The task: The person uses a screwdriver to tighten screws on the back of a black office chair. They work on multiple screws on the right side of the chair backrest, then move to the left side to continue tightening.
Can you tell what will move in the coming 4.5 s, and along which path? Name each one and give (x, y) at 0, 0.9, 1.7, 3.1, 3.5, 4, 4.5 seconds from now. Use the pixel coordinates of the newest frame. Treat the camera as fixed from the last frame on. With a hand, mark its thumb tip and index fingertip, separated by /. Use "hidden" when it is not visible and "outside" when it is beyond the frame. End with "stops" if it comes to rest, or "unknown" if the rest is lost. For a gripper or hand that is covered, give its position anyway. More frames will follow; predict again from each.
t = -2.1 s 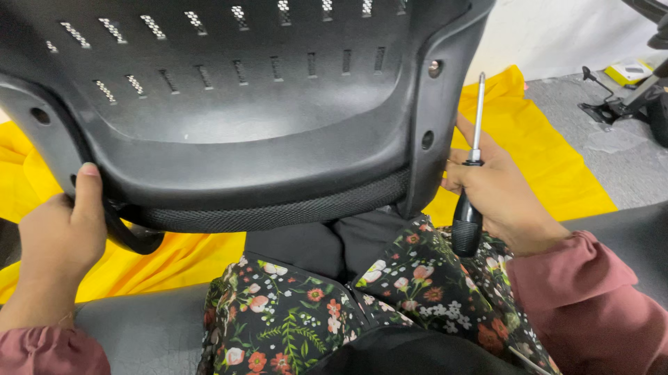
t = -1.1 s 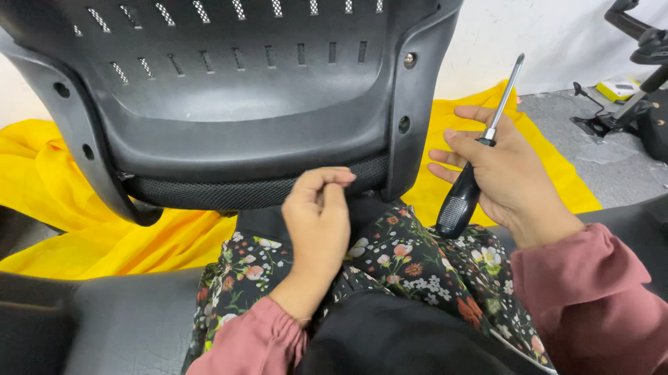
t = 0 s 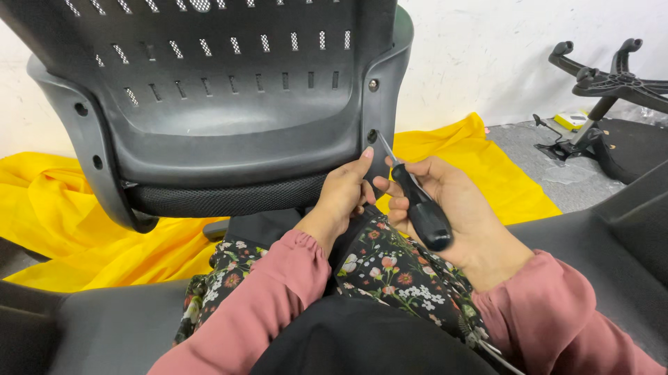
black-handled screwdriver: (410, 190) (403, 197) (395, 183) (411, 206) (402, 190) (399, 185) (395, 184)
left hand: (369, 151)/(375, 178) (381, 149)/(389, 161) (376, 139)/(390, 151) (350, 136)/(369, 150) (384, 143)/(386, 156) stops
right hand: (414, 166)/(395, 173) (426, 192)/(387, 206) (401, 177)/(393, 193) (421, 222)/(397, 209) (404, 204)/(395, 204) (420, 186)/(407, 191) (406, 190)/(399, 190)

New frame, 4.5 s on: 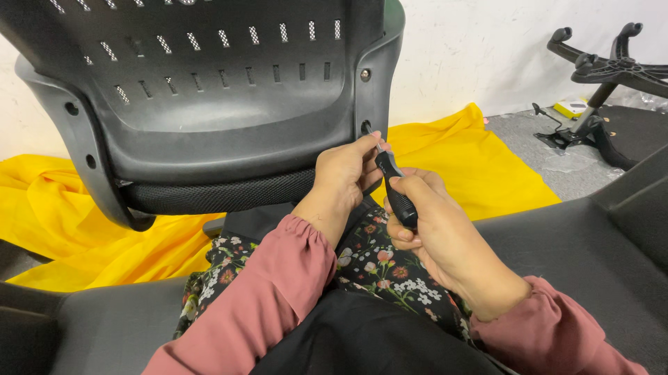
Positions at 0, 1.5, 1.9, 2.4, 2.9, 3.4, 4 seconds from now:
black-handled screwdriver: (390, 175) (395, 166) (392, 150) (394, 139) (404, 145) (416, 146) (396, 163)
left hand: (377, 134)/(381, 145) (347, 152)/(325, 112) (340, 155)/(315, 110) (337, 151)/(314, 119) (334, 149)/(325, 112) (315, 152)/(317, 132) (377, 140)/(369, 159)
right hand: (400, 180)/(393, 180) (404, 154)/(394, 158) (396, 144)/(397, 144) (395, 141)/(387, 132) (419, 136)/(413, 121) (436, 135)/(414, 142) (390, 184)/(394, 157)

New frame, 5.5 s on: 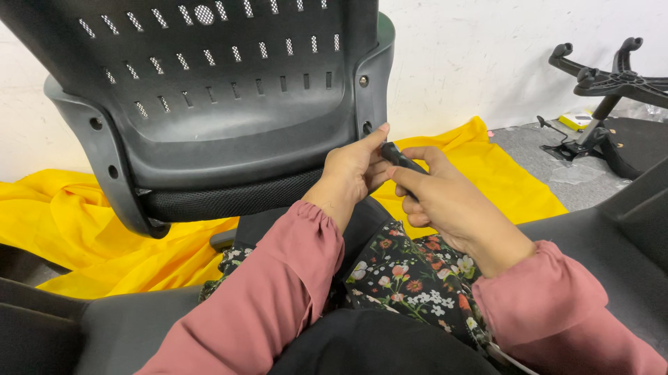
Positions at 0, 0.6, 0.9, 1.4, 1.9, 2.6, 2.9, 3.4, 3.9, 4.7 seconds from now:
right hand: (398, 174)/(399, 159) (417, 150)/(398, 159) (399, 166)/(399, 164) (401, 172)/(400, 165) (420, 154)/(405, 165) (426, 156)/(393, 179) (421, 148)/(393, 165) (407, 144)/(399, 170) (400, 172)/(403, 173) (398, 183)/(399, 162)

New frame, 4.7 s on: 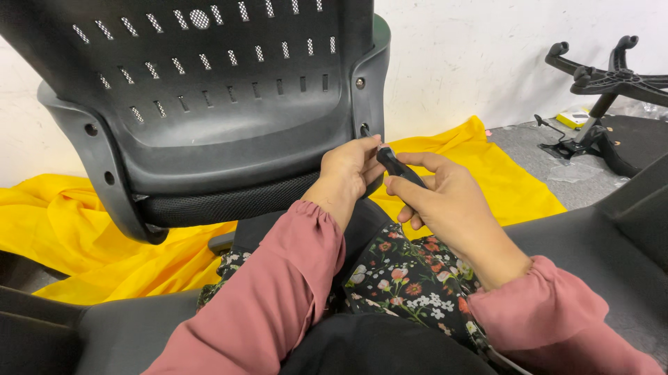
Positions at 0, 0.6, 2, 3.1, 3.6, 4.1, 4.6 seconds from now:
black-handled screwdriver: (395, 167) (395, 170) (394, 172) (393, 173) (394, 178) (390, 179) (378, 175)
left hand: (376, 137)/(379, 141) (381, 134)/(380, 146) (380, 139)/(387, 142) (389, 135)/(387, 146) (379, 136)/(388, 144) (373, 144)/(380, 142) (364, 146)/(375, 141)
right hand: (394, 185)/(395, 163) (403, 168)/(392, 173) (413, 171)/(391, 172) (389, 185)/(399, 170) (411, 174)/(391, 184) (418, 168)/(396, 186) (402, 173)/(374, 181)

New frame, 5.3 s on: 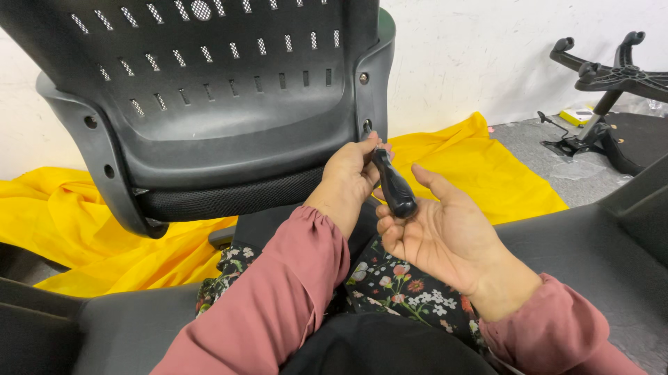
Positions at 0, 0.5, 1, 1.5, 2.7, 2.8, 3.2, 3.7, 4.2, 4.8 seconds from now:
left hand: (372, 137)/(377, 138) (381, 131)/(381, 140) (373, 132)/(380, 139) (375, 133)/(382, 137) (385, 134)/(385, 141) (386, 133)/(386, 140) (380, 127)/(388, 140) (377, 133)/(393, 142) (385, 131)/(387, 144) (379, 134)/(386, 141)
right hand: (418, 170)/(386, 199) (395, 175)/(394, 189) (410, 178)/(396, 192) (416, 174)/(379, 189) (404, 175)/(396, 181) (402, 177)/(395, 179) (417, 173)/(394, 171) (419, 171)/(391, 186) (405, 177)/(396, 177) (419, 170)/(392, 173)

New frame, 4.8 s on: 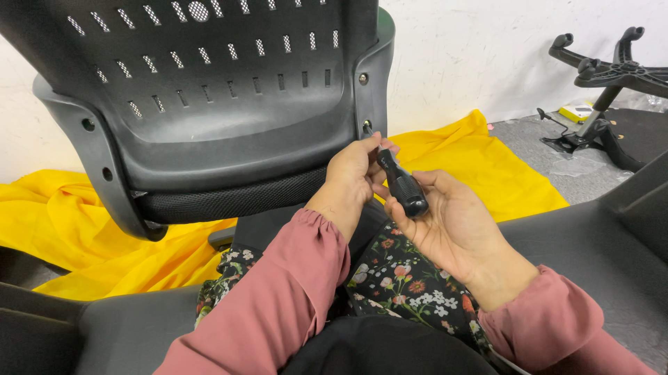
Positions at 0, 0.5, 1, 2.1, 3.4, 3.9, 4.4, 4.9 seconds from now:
left hand: (378, 133)/(384, 141) (376, 131)/(375, 145) (381, 130)/(382, 145) (376, 133)/(382, 141) (380, 135)/(384, 140) (381, 127)/(383, 142) (378, 135)/(385, 139) (393, 121)/(388, 152)
right hand: (418, 170)/(390, 173) (394, 168)/(396, 175) (407, 179)/(393, 183) (420, 167)/(387, 180) (417, 166)/(405, 169) (421, 168)/(396, 175) (428, 169)/(402, 181) (419, 172)/(404, 180)

